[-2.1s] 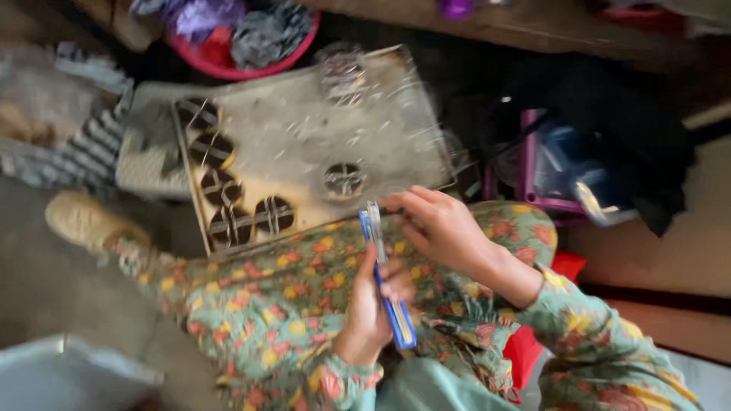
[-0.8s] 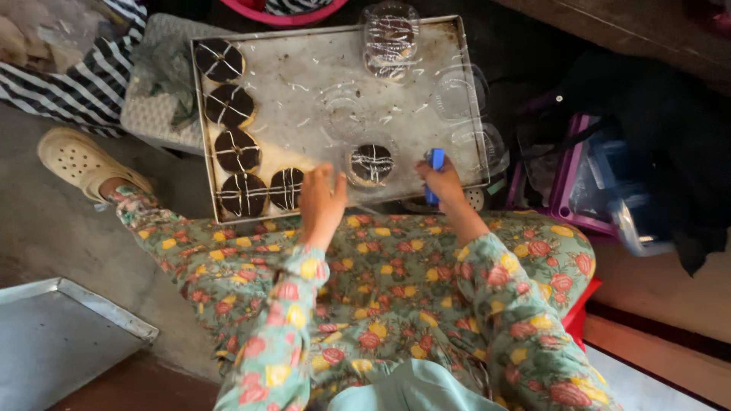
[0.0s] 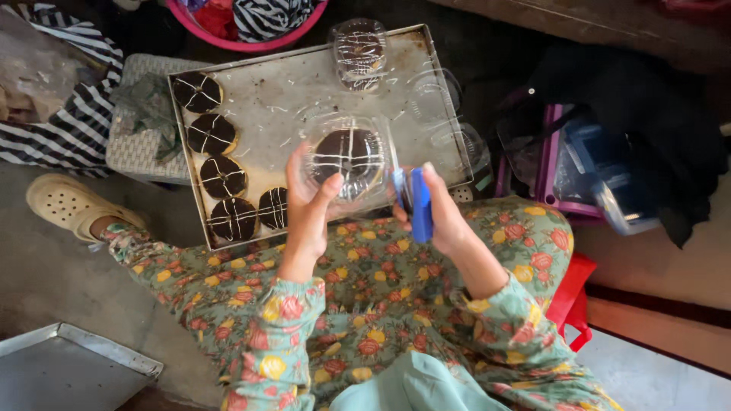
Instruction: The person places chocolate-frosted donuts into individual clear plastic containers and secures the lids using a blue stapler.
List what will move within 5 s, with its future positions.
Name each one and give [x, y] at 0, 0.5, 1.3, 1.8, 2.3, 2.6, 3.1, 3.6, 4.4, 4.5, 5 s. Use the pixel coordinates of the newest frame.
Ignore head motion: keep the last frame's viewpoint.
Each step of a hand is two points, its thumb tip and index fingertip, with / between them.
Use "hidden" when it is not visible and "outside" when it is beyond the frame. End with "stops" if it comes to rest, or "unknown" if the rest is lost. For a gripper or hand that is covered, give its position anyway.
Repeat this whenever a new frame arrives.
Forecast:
blue stapler: [417, 204] [416, 249] [409, 254] [403, 255] [419, 220] [440, 145] [418, 143] [412, 195] [289, 245] [311, 220] [331, 206]
clear plastic container with chocolate donut: [346, 163] [331, 214] [346, 254] [336, 226] [371, 220] [403, 125] [384, 122] [380, 128] stops
clear plastic clamshell container: hidden hidden hidden hidden [336, 148] [336, 148] [336, 149] [268, 182] [55, 290] [44, 304] [46, 323]
left hand: [344, 178]/[308, 147] [344, 253]/[291, 190] [335, 282]/[309, 213] [365, 265]/[301, 207] [375, 253]/[341, 220] [339, 233]/[306, 220] [337, 208]/[318, 201] [309, 229]/[272, 204] [178, 287]/[122, 281] [164, 302]/[106, 299] [156, 334]/[116, 329]
right hand: [420, 174]/[393, 195] [422, 222]/[392, 221] [406, 259]/[395, 255] [399, 235]/[387, 236] [384, 213]/[390, 211] [418, 122]/[425, 136] [402, 123]/[417, 136] [390, 172]/[393, 169] [271, 218]/[273, 224] [287, 207]/[287, 206] [301, 197]/[313, 209]

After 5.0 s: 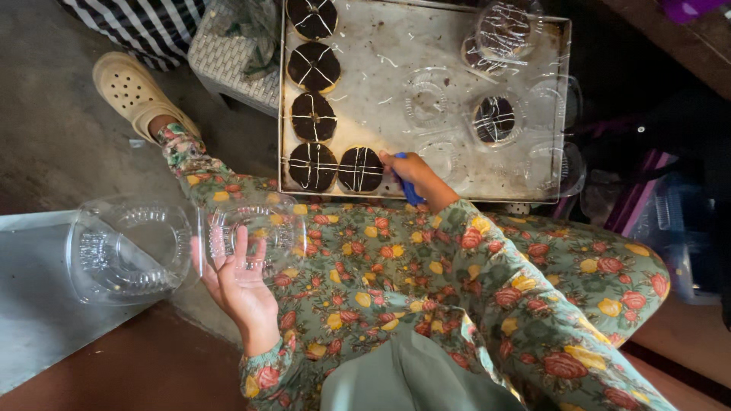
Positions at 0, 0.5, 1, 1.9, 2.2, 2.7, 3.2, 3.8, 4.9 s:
blue stapler: [407, 180] [400, 185] [425, 169] [454, 189] [474, 183] [502, 257] [489, 264] [443, 292] [453, 286]
clear plastic clamshell container: [192, 243] [221, 230] [282, 194] [365, 234] [416, 258] [441, 299] [437, 260] [446, 244] [431, 236]
chocolate-frosted donut: [360, 169] [357, 174] [377, 171] [391, 237] [414, 273] [412, 254] [408, 225] [403, 205] [390, 199]
left hand: [233, 266]/[191, 248] [252, 255]/[219, 235] [284, 212]/[285, 193] [328, 227]/[352, 197] [342, 234]/[408, 215] [385, 245]/[389, 202] [395, 243]/[375, 201] [430, 242]/[370, 198] [406, 226]/[345, 189]
right hand: [380, 162]/[385, 177] [374, 168]/[375, 170] [398, 185]/[396, 179] [430, 201]/[420, 176] [459, 124]/[414, 140] [452, 293]/[446, 257] [454, 241]/[457, 241] [414, 268]/[416, 261] [465, 241]/[417, 262]

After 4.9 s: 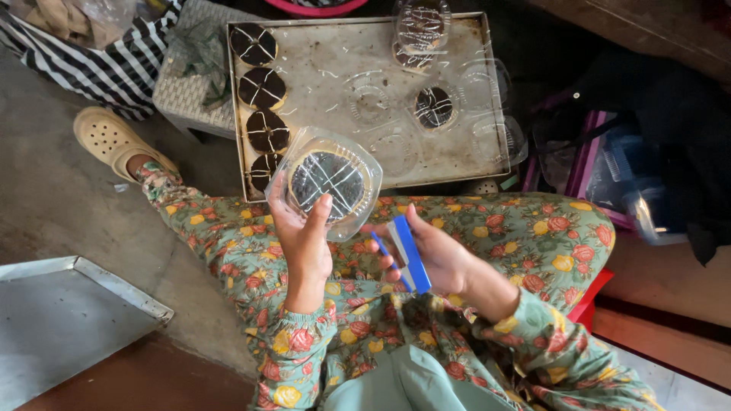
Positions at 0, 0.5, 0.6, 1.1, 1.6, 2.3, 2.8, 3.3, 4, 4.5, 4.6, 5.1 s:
blue stapler: [403, 255] [404, 239] [403, 239] [405, 232] [438, 193] [418, 225] [419, 226] [422, 193] [493, 175] [510, 160] [509, 162] [461, 183]
clear plastic clamshell container: [327, 184] [342, 190] [342, 190] [338, 190] [380, 227] [346, 189] [352, 185] [369, 204] [426, 110] [445, 94] stops
chocolate-frosted donut: [328, 183] [342, 189] [342, 189] [338, 190] [381, 226] [345, 189] [352, 185] [368, 203] [425, 110] [444, 94] stops
left hand: [334, 197]/[285, 180] [351, 204]/[306, 179] [353, 205]/[308, 179] [352, 205]/[304, 177] [353, 233]/[339, 193] [357, 205]/[310, 176] [365, 213]/[317, 181] [373, 227]/[346, 175] [431, 106]/[399, 104] [398, 131]/[354, 127] [374, 153]/[338, 147] [343, 161]/[337, 154]
right hand: [406, 211]/[367, 238] [389, 221]/[384, 231] [387, 224]/[383, 231] [402, 206]/[386, 217] [407, 191]/[419, 173] [407, 204]/[395, 212] [410, 209]/[395, 209] [417, 194]/[409, 194] [509, 148]/[483, 164] [540, 136]/[504, 140] [543, 137]/[504, 140] [458, 163]/[447, 157]

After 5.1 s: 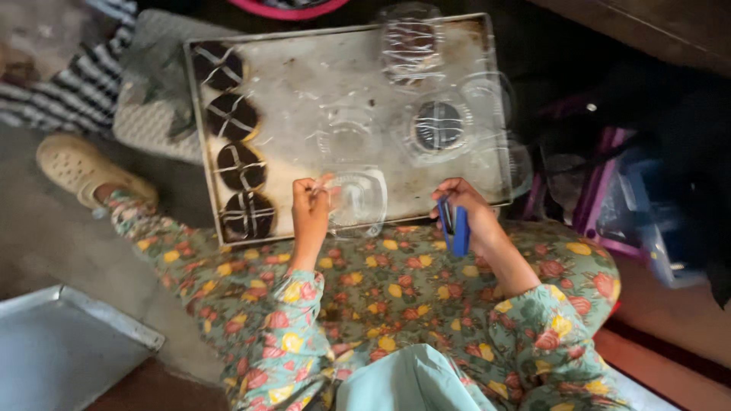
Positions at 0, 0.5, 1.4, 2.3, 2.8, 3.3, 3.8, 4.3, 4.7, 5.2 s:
blue stapler: [455, 227] [305, 202] [298, 229] [308, 244] [371, 215] [403, 262] [430, 286] [440, 269] [444, 268] [395, 298]
clear plastic clamshell container: [354, 177] [75, 288] [90, 302] [221, 256] [307, 269] [327, 296] [348, 266] [368, 244] [366, 243] [350, 228]
chocolate-frosted donut: [248, 216] [248, 216] [244, 216] [260, 270] [334, 290] [331, 277] [344, 251] [362, 232] [363, 231] [346, 215]
left hand: [326, 199]/[319, 192] [122, 313]/[90, 298] [122, 322]/[117, 309] [211, 277]/[223, 239] [253, 280]/[306, 252] [315, 283]/[302, 240] [340, 292]/[303, 229] [364, 273]/[328, 215] [365, 261]/[317, 213] [361, 251]/[294, 214]
right hand: [451, 206]/[440, 196] [288, 209]/[290, 201] [261, 212]/[267, 210] [289, 254]/[284, 241] [321, 165]/[312, 191] [363, 291]/[363, 247] [389, 258]/[391, 263] [407, 239]/[406, 239] [415, 238]/[413, 236] [369, 268]/[375, 262]

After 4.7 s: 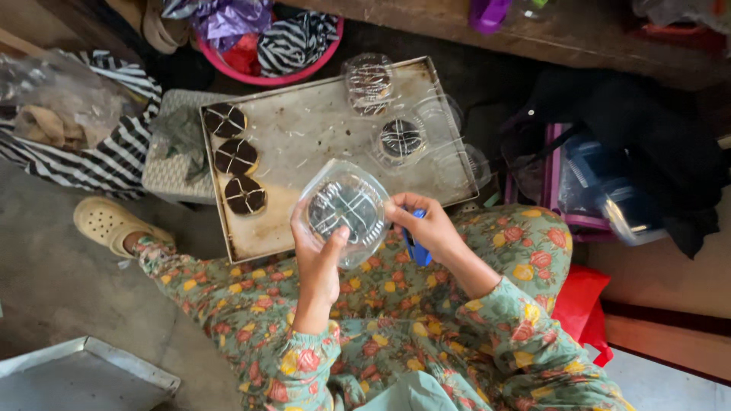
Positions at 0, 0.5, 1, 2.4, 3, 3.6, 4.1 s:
blue stapler: [417, 237] [381, 272] [392, 252] [386, 249] [384, 240] [410, 178] [395, 208]
clear plastic clamshell container: [343, 212] [329, 200] [323, 205] [315, 200] [326, 196] [358, 212] [323, 173]
chocolate-frosted donut: [343, 211] [328, 200] [322, 205] [313, 200] [325, 197] [358, 211] [323, 173]
left hand: [346, 232]/[305, 204] [340, 220]/[287, 207] [341, 228]/[290, 209] [326, 215]/[280, 193] [344, 219]/[295, 188] [351, 225]/[311, 182] [329, 186]/[286, 180]
right hand: [388, 215]/[387, 216] [355, 247]/[361, 245] [374, 218]/[368, 223] [385, 217]/[367, 247] [365, 223]/[363, 233] [379, 183]/[383, 167] [392, 178]/[377, 191]

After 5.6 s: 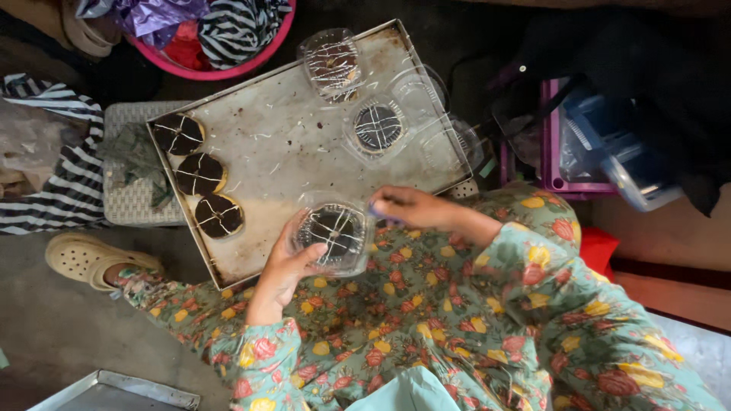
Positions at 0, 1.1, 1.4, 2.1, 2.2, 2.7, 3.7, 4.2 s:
blue stapler: [383, 211] [359, 156] [258, 209] [247, 225] [246, 222] [298, 216] [396, 221] [424, 224]
clear plastic clamshell container: [332, 236] [333, 191] [334, 180] [334, 180] [334, 180] [334, 180] [334, 180] hidden
chocolate-frosted donut: [332, 233] [334, 191] [334, 181] [334, 181] [334, 181] [334, 181] [334, 181] hidden
clear plastic clamshell container: [435, 120] [292, 163] [108, 293] [133, 295] [138, 293] [251, 206] [348, 234] [336, 206]
chocolate-frosted donut: [218, 215] [218, 215] [218, 215] [227, 217] [223, 216] [273, 228] [349, 232] [337, 205]
left hand: [329, 250]/[304, 215] [294, 208]/[277, 172] [177, 306]/[121, 313] [162, 309]/[140, 319] [164, 306]/[148, 315] [222, 236]/[241, 221] [297, 220]/[335, 203] [324, 226]/[295, 190]
right hand: [377, 204]/[372, 205] [344, 165]/[342, 138] [260, 220]/[241, 207] [241, 244]/[241, 189] [238, 243]/[241, 186] [298, 257]/[258, 183] [367, 253]/[346, 220] [381, 209]/[385, 207]

